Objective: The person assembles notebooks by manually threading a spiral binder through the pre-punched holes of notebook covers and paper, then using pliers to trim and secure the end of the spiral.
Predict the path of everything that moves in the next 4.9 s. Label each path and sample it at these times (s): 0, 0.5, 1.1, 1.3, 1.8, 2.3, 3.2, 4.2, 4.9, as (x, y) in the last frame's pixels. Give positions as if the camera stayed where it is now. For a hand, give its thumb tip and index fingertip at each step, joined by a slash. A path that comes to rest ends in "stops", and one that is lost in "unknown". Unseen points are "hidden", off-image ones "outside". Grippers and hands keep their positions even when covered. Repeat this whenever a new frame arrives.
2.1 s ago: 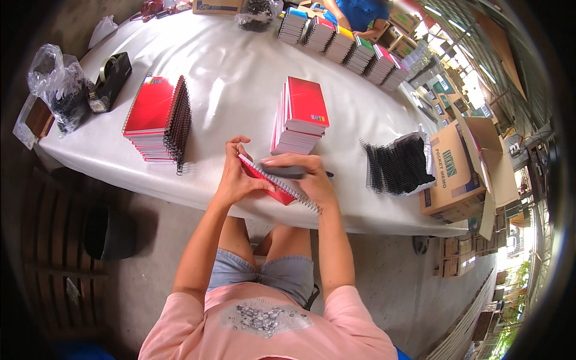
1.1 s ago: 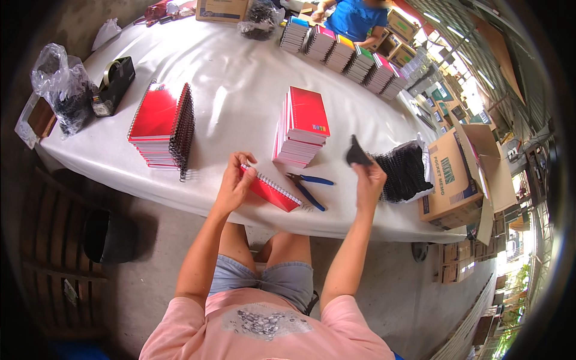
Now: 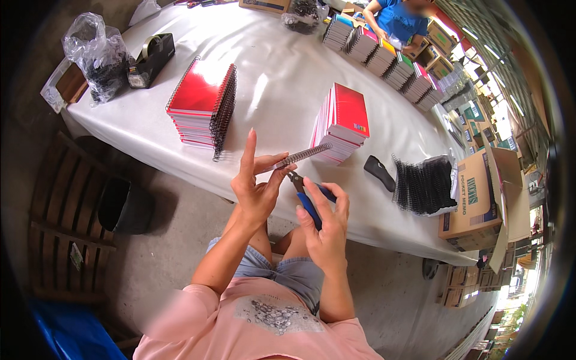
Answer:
red notebook: (292, 160) (297, 152) (301, 164) (302, 168) (198, 74) (201, 88) stops
red notebook: (351, 109) (351, 109) (351, 109) (351, 109) (351, 109) (351, 109) (315, 132) (293, 174) (296, 169)
blue-handled pliers: (309, 195) (294, 209) (360, 196) (370, 201) stops
black spiral coil: (301, 156) (305, 152) (309, 146) (313, 150) (179, 62) (183, 83) (179, 79) stops
black spiral coil: hidden hidden hidden hidden hidden hidden hidden (386, 163) (330, 191)
left hand: (286, 166)/(249, 129) (274, 171)/(255, 141) (264, 153)/(258, 134) (256, 157)/(243, 132) (167, 100)/(155, 89) (187, 110)/(176, 95) (306, 140)/(294, 115) (315, 186)/(302, 169) (319, 189)/(307, 170)
right hand: (299, 210)/(307, 182) (310, 206)/(285, 196) (354, 202)/(365, 187) (332, 182)/(342, 156) (215, 48)/(224, 43) (227, 50)/(221, 54) (337, 154)/(352, 146) (389, 168)/(387, 155) (333, 187)/(324, 184)

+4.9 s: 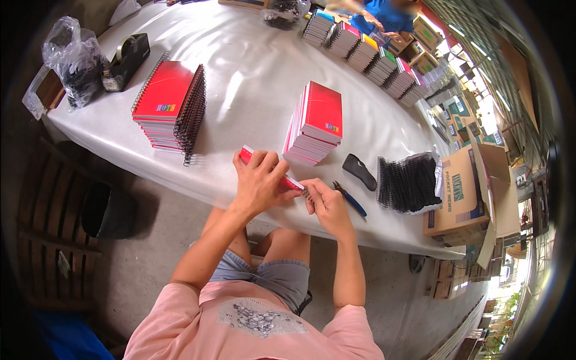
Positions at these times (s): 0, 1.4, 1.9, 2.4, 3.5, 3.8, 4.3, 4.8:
red notebook: (272, 171) (274, 179) (278, 173) (292, 175) (288, 170) (289, 172) (288, 173) (294, 172)
black rubber pad: (360, 171) (317, 198) (318, 185) (321, 176) (305, 168) (306, 171) (310, 172) (293, 162)
black spiral coil: (307, 193) (327, 218) (303, 184) (305, 174) (301, 170) (302, 172) (295, 172) (300, 169)
left hand: (296, 191)/(282, 172) (296, 200)/(282, 182) (302, 202)/(288, 180) (301, 193)/(289, 161) (300, 191)/(287, 158) (296, 187)/(285, 159) (297, 185)/(272, 144) (299, 187)/(277, 143)
right hand: (309, 190)/(300, 187) (312, 202)/(309, 190) (312, 189)/(314, 187) (296, 178)/(298, 173) (293, 175)/(292, 163) (296, 176)/(293, 162) (307, 177)/(302, 166) (301, 172)/(297, 168)

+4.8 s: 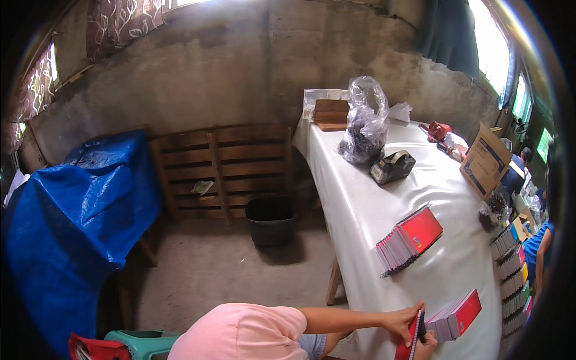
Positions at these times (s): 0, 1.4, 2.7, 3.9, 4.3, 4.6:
red notebook: (409, 337) (411, 335) (428, 331) (421, 288) (449, 228) (423, 229)
blue-handled pliers: hidden outside (410, 351) outside stops
black rubber pad: (422, 328) outside stops
black spiral coil: (417, 337) (421, 335) (432, 332) (433, 290) (456, 249) (430, 246)
left hand: (404, 347)/(423, 311) (410, 323)/(414, 314) (407, 334)/(416, 328) (412, 288)/(431, 269) (408, 219)/(405, 201) (401, 224)/(403, 214)
right hand: (416, 339)/(417, 335) outside (395, 355)/(410, 345) (415, 308)/(443, 275) (456, 222)/(472, 216) (435, 224)/(449, 225)

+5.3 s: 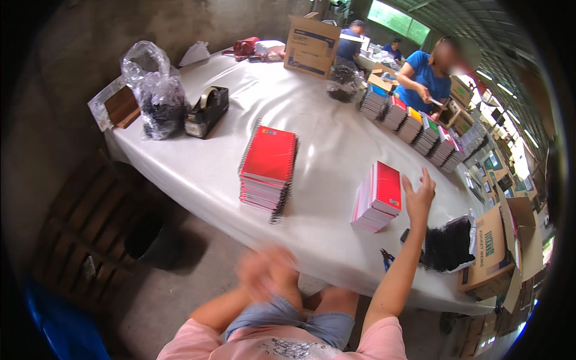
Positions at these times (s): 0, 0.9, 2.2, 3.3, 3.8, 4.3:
red notebook: (389, 186) (389, 181) (337, 240) stops
black spiral coil: hidden hidden (424, 235) (376, 252) (373, 255) (375, 270)
left hand: (270, 278)/(273, 263) (332, 320)/(340, 308) (357, 253)/(346, 242) (355, 250)/(348, 240) (358, 254)/(347, 241) (355, 258)/(348, 241)
right hand: (401, 176)/(420, 165) (384, 195)/(395, 188) (430, 233)/(431, 220) (371, 251)/(373, 244) (367, 252)/(368, 241) (410, 251)/(414, 238)

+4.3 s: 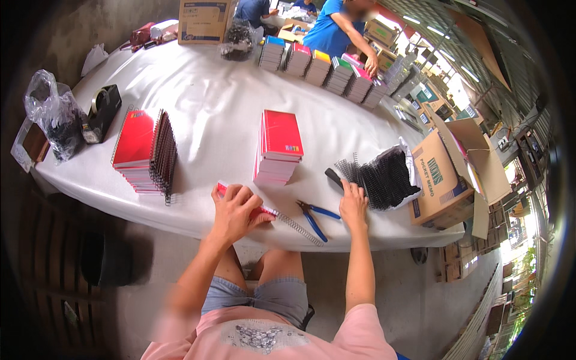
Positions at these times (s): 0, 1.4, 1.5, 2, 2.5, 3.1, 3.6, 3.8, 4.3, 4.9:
red notebook: (249, 203) (254, 211) (253, 210) (252, 212) (253, 212) (253, 214) (254, 213) (254, 214) (259, 212) (261, 199)
black rubber pad: (336, 178) (289, 224) (271, 212) (288, 209) (263, 205) (267, 208) (249, 196) (251, 198) (346, 158) (320, 180)
black spiral coil: (298, 228) (298, 234) (294, 231) (281, 225) (276, 221) (273, 218) (263, 212) (264, 215) (265, 208) (268, 189)
left hand: (272, 220)/(258, 203) (269, 223)/(249, 208) (269, 223)/(249, 207) (264, 221)/(245, 201) (264, 220)/(240, 199) (260, 218)/(232, 190) (261, 220)/(232, 184) (261, 221)/(231, 183) (246, 197)/(233, 185) (245, 196)/(230, 180)
right hand: (343, 197)/(345, 183) (284, 221)/(278, 208) (281, 217)/(272, 206) (280, 218)/(270, 205) (272, 212)/(259, 201) (266, 210)/(255, 198) (261, 206)/(247, 195) (257, 202)/(245, 189) (336, 175)/(338, 163) (307, 223)/(315, 205)

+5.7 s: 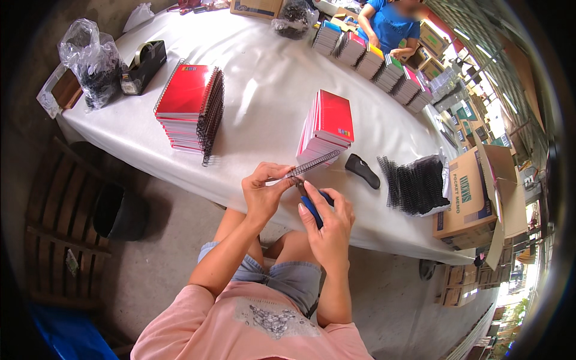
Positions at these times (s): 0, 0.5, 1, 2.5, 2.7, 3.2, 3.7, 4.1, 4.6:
red notebook: (306, 167) (310, 164) (302, 172) (197, 91) (195, 92) (190, 87) stops
red notebook: (336, 115) (336, 115) (336, 115) (336, 115) (336, 115) (336, 115) (338, 118) (343, 107) (292, 179)
blue-handled pliers: (311, 200) (308, 214) (353, 203) stops
black spiral coil: (313, 163) (320, 163) (309, 157) (176, 82) (175, 82) stops
left hand: (293, 179)/(288, 171) (292, 185)/(291, 177) (266, 156)/(258, 138) (162, 90)/(171, 83) (161, 93)/(169, 84) (128, 111)/(130, 95) (146, 148)/(113, 136) (289, 152)/(268, 116) (282, 173)/(293, 169)
right hand: (302, 209)/(309, 186) (316, 209)/(298, 200) (346, 210)/(349, 195) (221, 55)/(213, 59) (222, 58)/(211, 65) (243, 55)/(247, 49) (336, 120)/(348, 129) (340, 117)/(357, 117) (382, 167)/(390, 158)

